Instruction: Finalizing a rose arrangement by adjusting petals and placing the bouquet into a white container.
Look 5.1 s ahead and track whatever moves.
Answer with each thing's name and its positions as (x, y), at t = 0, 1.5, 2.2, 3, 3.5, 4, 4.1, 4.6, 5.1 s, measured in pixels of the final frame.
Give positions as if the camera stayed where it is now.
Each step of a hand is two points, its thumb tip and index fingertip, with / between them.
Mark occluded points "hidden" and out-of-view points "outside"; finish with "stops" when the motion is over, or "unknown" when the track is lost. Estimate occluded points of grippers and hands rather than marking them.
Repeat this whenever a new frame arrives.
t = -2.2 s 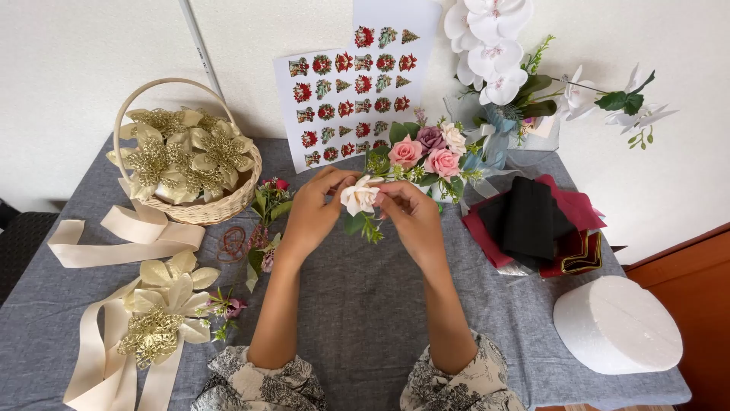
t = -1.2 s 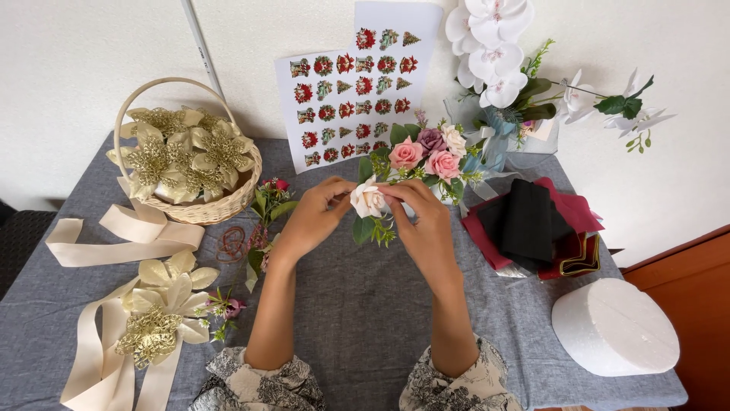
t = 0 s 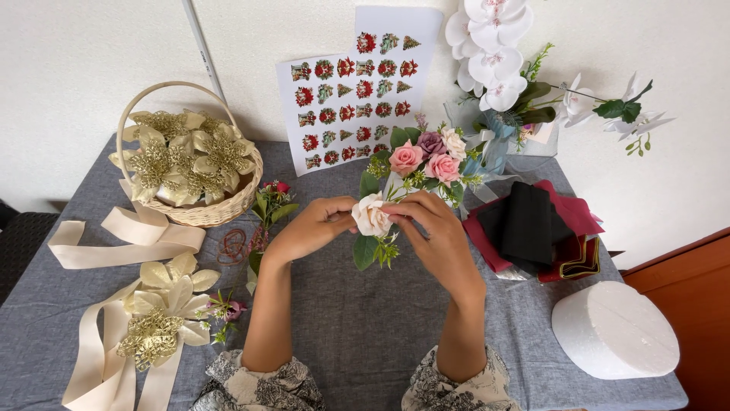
cream rose stem with green leaves: (373, 217) (376, 217) (382, 215) (379, 198) (380, 198) (373, 186) (374, 186) (377, 189) (383, 193)
left hand: (362, 217)/(377, 216) (360, 214)/(376, 211) (361, 210)/(380, 209) (360, 195)/(368, 189) (363, 194)/(370, 188) (350, 187)/(357, 183) (353, 187)/(361, 181) (356, 190)/(362, 182) (359, 192)/(369, 189)
right hand: (394, 215)/(384, 211) (390, 212)/(382, 207) (417, 202)/(404, 194) (375, 202)/(386, 203) (385, 201)/(384, 203) (391, 197)/(387, 194) (382, 198)/(377, 197) (378, 205)/(376, 202) (390, 196)/(382, 200)

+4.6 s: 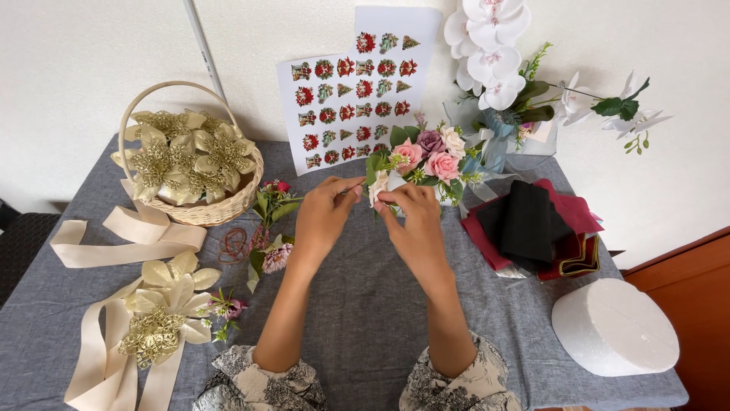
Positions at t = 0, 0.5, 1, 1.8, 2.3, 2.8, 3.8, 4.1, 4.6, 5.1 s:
cream rose stem with green leaves: (379, 188) (384, 192) (368, 178) (378, 188) (362, 191) (363, 204) (362, 205) (362, 202) stops
left hand: (357, 189)/(364, 182) (361, 191)/(370, 188) (345, 183)/(353, 176) (355, 186)/(362, 183) (349, 192)/(359, 188) (357, 205)/(368, 194) (355, 205)/(368, 202) (355, 204)/(369, 198) (355, 202)/(369, 193) (354, 201)/(366, 187)
right hand: (379, 204)/(377, 202) (392, 195)/(384, 200) (381, 200)/(373, 197) (375, 200)/(377, 200) (407, 181)/(403, 177) (396, 188)/(400, 179) (408, 190)/(403, 186) (409, 189)/(403, 182) (420, 183)/(416, 179) (426, 183)/(410, 185)

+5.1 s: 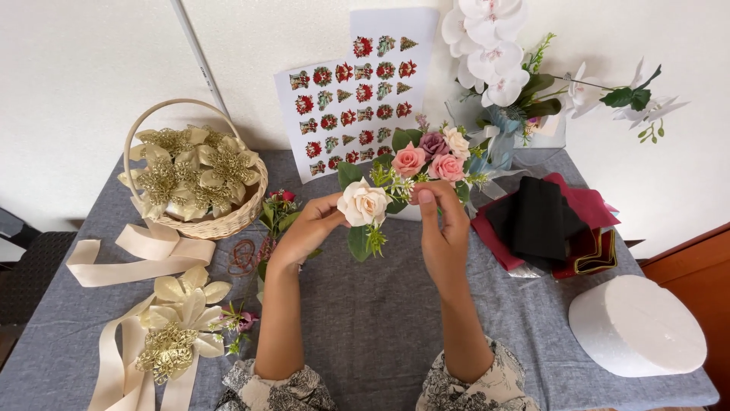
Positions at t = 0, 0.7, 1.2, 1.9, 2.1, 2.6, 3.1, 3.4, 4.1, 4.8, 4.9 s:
cream rose stem with green leaves: (364, 204) (367, 208) (371, 209) (370, 209) (372, 209) (367, 212) (380, 240) (385, 269) (413, 284) (376, 208) (379, 211)
left hand: (356, 208)/(368, 193) (361, 213)/(375, 202) (364, 215)/(376, 205) (363, 214)/(376, 204) (364, 214)/(375, 201) (360, 214)/(372, 203) (361, 230)/(378, 228) (375, 253)/(391, 251) (399, 263)/(414, 263) (368, 212)/(379, 209) (371, 214)/(381, 218)
right hand: (426, 188)/(411, 191) (419, 189)/(414, 197) (422, 188)/(415, 197) (419, 189)/(415, 192) (403, 195)/(420, 173) (418, 185)/(413, 175) (415, 205)/(415, 177) (381, 251)/(376, 248) (407, 194)/(387, 210) (411, 188)/(406, 175) (414, 188)/(409, 186)

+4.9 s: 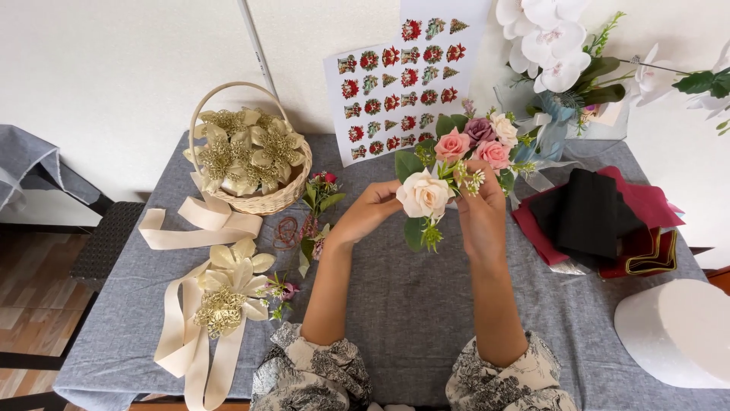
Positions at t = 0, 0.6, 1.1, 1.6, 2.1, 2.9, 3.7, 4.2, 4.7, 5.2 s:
cream rose stem with green leaves: (424, 195) (410, 188) (407, 178) (413, 170) (425, 171) (415, 183) (408, 182) (410, 188) (399, 205) (411, 217)
left hand: (417, 198)/(426, 202) (403, 191)/(412, 191) (399, 183)/(407, 176) (403, 173)/(413, 167) (410, 192)/(413, 176) (409, 192)/(411, 173) (404, 187)/(404, 181) (407, 195)/(407, 187) (399, 211)/(409, 202) (408, 220)/(416, 204)
right hand: (462, 174)/(456, 171) (493, 164)/(481, 167) (435, 186)/(426, 188) (402, 199)/(440, 158) (441, 178)/(445, 169) (440, 182)/(435, 177) (468, 177)/(476, 160) (461, 171)/(446, 176) (483, 168)/(464, 174) (430, 189)/(437, 183)

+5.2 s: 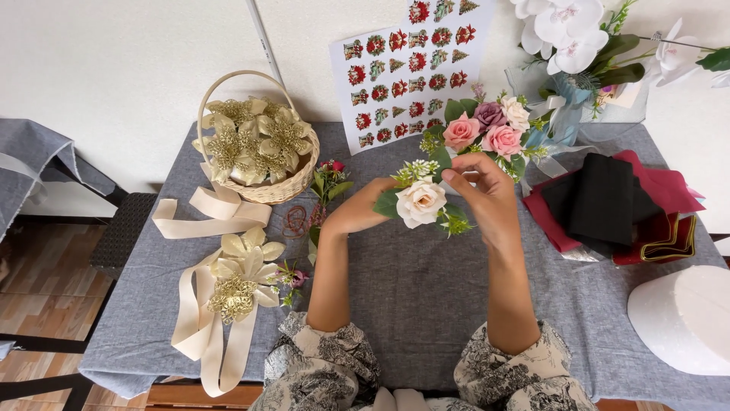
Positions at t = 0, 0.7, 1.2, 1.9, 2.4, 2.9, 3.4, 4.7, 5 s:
cream rose stem with green leaves: (421, 202) (424, 206) (423, 193) (430, 217) (431, 214) (432, 216) (432, 214) (421, 160) (417, 161)
left hand: (418, 205)/(425, 189) (423, 213)/(431, 197) (418, 203)/(425, 185) (428, 222)/(433, 213) (429, 219)/(438, 204) (429, 219)/(439, 204) (422, 215)/(433, 205) (417, 166)/(417, 157) (425, 173)/(422, 163)
right hand: (440, 174)/(447, 167) (454, 171)/(449, 170) (481, 160)/(471, 152) (443, 175)/(443, 168) (452, 166)/(450, 160) (438, 183)/(430, 169) (447, 180)/(442, 167) (436, 170)/(441, 181) (427, 177)/(428, 181)

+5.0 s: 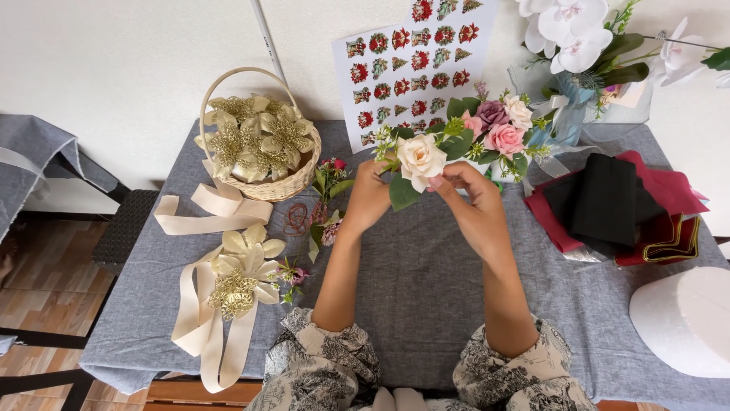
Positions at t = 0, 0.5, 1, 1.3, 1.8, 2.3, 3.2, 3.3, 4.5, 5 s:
cream rose stem with green leaves: (420, 161) (421, 166) (416, 160) (412, 152) (427, 160) (417, 155) (418, 168) (414, 163) (423, 170) (421, 178)
left hand: (427, 173)/(424, 163) (422, 175)/(419, 166) (418, 174)/(412, 154) (414, 168)/(404, 147) (426, 177)/(420, 152) (399, 163)/(398, 146) (399, 161)/(403, 152) (396, 163)/(397, 152) (414, 178)/(417, 169) (412, 179)/(422, 160)
right hand: (429, 177)/(430, 181) (437, 179)/(436, 183) (449, 172)/(445, 182) (440, 178)/(447, 154) (448, 176)/(449, 161) (464, 176)/(459, 167) (432, 192)/(427, 195) (444, 187)/(435, 189) (438, 178)/(439, 172) (449, 172)/(449, 168)

